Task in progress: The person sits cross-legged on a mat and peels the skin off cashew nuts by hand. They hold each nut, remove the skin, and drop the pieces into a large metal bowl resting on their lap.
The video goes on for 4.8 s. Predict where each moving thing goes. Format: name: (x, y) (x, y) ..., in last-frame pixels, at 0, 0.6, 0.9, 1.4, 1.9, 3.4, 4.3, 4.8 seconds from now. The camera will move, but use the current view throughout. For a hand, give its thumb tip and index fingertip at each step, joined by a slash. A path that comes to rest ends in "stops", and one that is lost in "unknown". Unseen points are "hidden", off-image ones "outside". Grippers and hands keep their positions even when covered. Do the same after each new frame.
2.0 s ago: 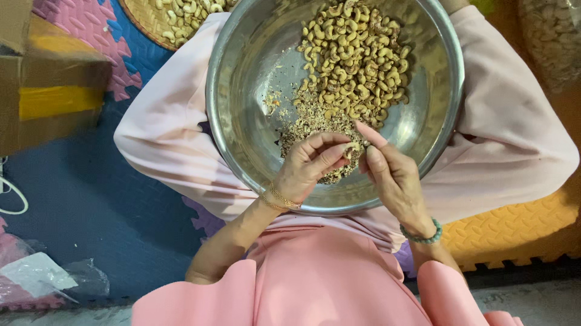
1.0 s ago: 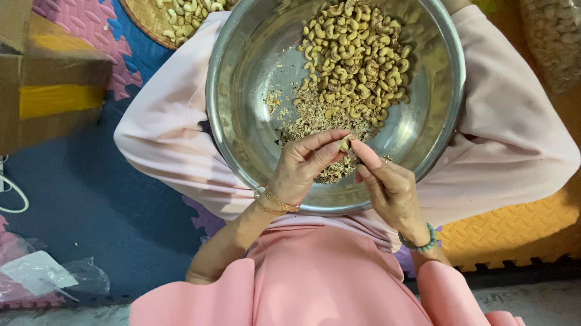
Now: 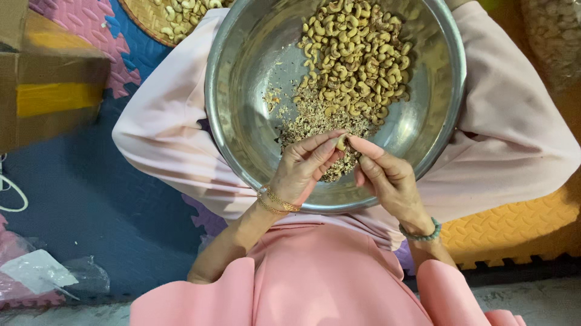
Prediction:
small black-handled knife: (357, 155) (353, 155) (352, 154) (358, 156) (357, 155) (358, 171) (368, 177) (368, 176)
left hand: (332, 145)/(339, 130) (330, 143)/(338, 128) (328, 144)/(335, 129) (327, 142)/(332, 127) (331, 141)/(337, 128) (334, 140)/(338, 124) (331, 138)/(340, 127) (322, 133)/(327, 122)
right hand: (365, 160)/(353, 139) (355, 163)/(347, 140) (357, 157)/(346, 138) (362, 160)/(360, 125) (358, 162)/(351, 133) (360, 153)/(359, 121) (372, 161)/(364, 130) (372, 161)/(362, 134)

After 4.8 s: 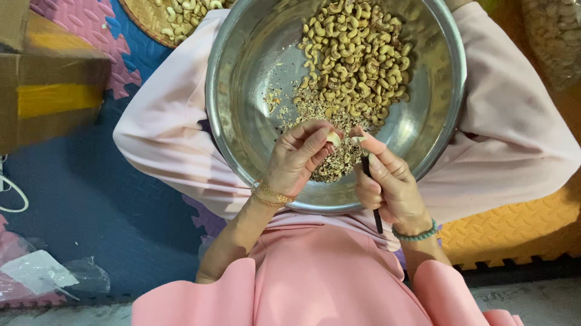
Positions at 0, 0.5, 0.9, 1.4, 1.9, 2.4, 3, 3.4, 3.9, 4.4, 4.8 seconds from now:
small black-handled knife: (369, 177) (349, 160) (348, 158) (357, 163) (362, 161) (355, 156) (347, 162) (360, 159) (361, 162) (355, 159) (376, 161)
cashew nut: (333, 139) (339, 143) (335, 144) (343, 137) (334, 135) (342, 144) (315, 135) (329, 145) (338, 141) (328, 127) outside
left hand: (324, 133)/(329, 123) (335, 142)/(343, 134) (333, 139)/(341, 135) (330, 143)/(339, 129) (326, 142)/(337, 134) (335, 145)/(343, 137) (307, 135)/(311, 120) (323, 142)/(327, 135) (329, 140)/(340, 128) (319, 123)/(326, 117) outside
right hand: (374, 161)/(364, 134) (354, 164)/(348, 136) (349, 164)/(340, 137) (364, 159)/(350, 133) (367, 156)/(357, 126) (362, 157)/(348, 132) (355, 168)/(343, 144) (334, 152)/(336, 141) (345, 137)/(342, 142) (334, 140)/(334, 133) (362, 138)/(359, 129)

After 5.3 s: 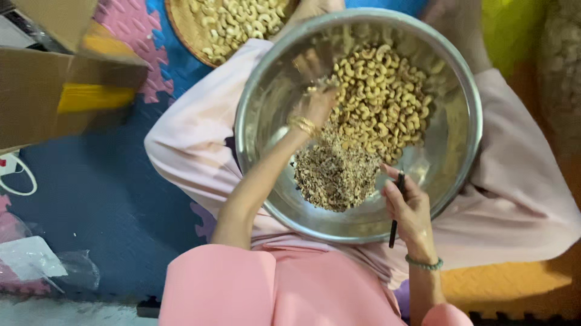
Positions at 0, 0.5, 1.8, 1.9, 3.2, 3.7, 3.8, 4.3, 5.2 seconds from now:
small black-handled knife: (398, 204) (396, 199) (392, 186) (390, 184) (394, 198) (390, 200) (386, 199) (389, 201) (386, 205)
cashew nut: hidden hidden (355, 158) (356, 159) (383, 183) (379, 186) (376, 187) (378, 185) (378, 193)
left hand: (340, 96)/(337, 93) (344, 133)/(342, 125) (356, 165)/(352, 154) (353, 165)/(353, 158) (376, 181)/(384, 170) (371, 185)/(379, 174) (370, 185)/(378, 173) (368, 183)/(375, 173) (369, 190)/(378, 179)
right hand: (389, 182)/(386, 168) (396, 183)/(395, 162) (394, 189)/(388, 174) (393, 189)/(386, 173) (390, 207)/(393, 178) (388, 209)/(389, 182) (387, 209)/(387, 183) (388, 210)/(388, 182) (393, 213)/(387, 185)

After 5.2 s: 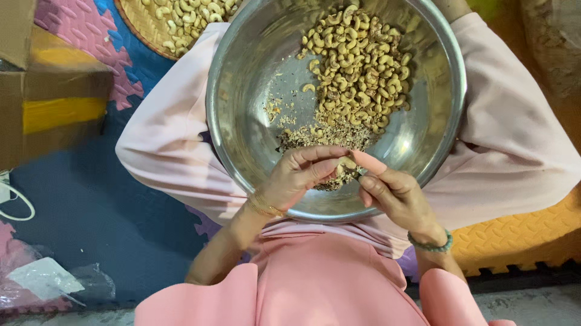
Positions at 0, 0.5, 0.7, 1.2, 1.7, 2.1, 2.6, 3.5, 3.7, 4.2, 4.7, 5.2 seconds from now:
small black-handled knife: (358, 175) (359, 171) (358, 171) (360, 170) (354, 168) (351, 164) (354, 163) (359, 176) (357, 169) (355, 171) (353, 169) (350, 165)
cashew nut: (346, 164) (343, 158) (341, 155) (343, 152) stops
left hand: (335, 163)/(343, 149) (329, 160)/(339, 146) (329, 159)/(336, 142) (330, 161)/(337, 143) (330, 160)/(336, 142) (330, 155)/(335, 139) (327, 154)/(331, 137) (329, 150)/(335, 134) (331, 158)/(339, 137) stops
right hand: (366, 181)/(355, 154) (364, 180)/(359, 151) (362, 181)/(356, 152) (359, 178)/(356, 149) (356, 173)/(354, 146) (356, 171)/(353, 148) (358, 166)/(352, 138) (362, 165)/(357, 136) (364, 165)/(354, 140) (355, 176)/(356, 146) (352, 177)/(353, 148) (353, 171)/(352, 146)

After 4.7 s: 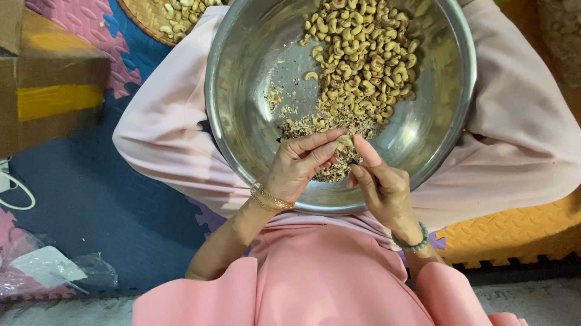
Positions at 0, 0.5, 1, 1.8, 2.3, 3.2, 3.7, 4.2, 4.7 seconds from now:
small black-handled knife: (357, 160) (354, 156) (355, 155) (360, 155) (379, 159) (360, 156) (362, 160) stops
left hand: (335, 148)/(339, 130) (334, 147)/(338, 129) (336, 144)/(343, 128) (335, 142)/(341, 127) (340, 147)/(350, 130) (336, 141)/(343, 130) (338, 151)/(345, 131) (338, 152)/(351, 138) (336, 147)/(347, 137)
right hand: (355, 169)/(357, 139) (357, 163)/(356, 136) (357, 164)/(357, 133) (363, 159)/(366, 134) (358, 156)/(363, 125) (363, 162)/(359, 131) (368, 165)/(361, 138) (366, 170)/(358, 142) (362, 171)/(356, 142)

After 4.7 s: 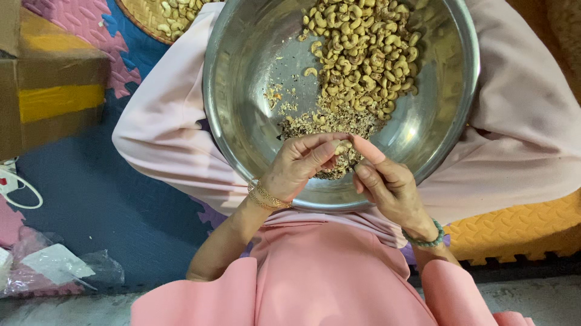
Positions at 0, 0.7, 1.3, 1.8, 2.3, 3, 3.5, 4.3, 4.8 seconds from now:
small black-handled knife: (359, 160) (353, 156) (353, 154) (354, 154) (355, 154) (355, 155) (353, 158) (352, 157) (347, 155)
left hand: (334, 144)/(346, 134) (333, 142)/(343, 131) (329, 140)/(340, 133) (329, 136)/(340, 130) (328, 139)/(337, 124) (327, 142)/(334, 125) (326, 145)/(330, 128) stops
right hand: (361, 169)/(354, 139) (356, 164)/(352, 136) (361, 160)/(353, 134) (358, 159)/(347, 137) (363, 162)/(357, 133) (359, 162)/(351, 133) (354, 166)/(350, 136) (353, 166)/(349, 135) (348, 162)/(348, 129)

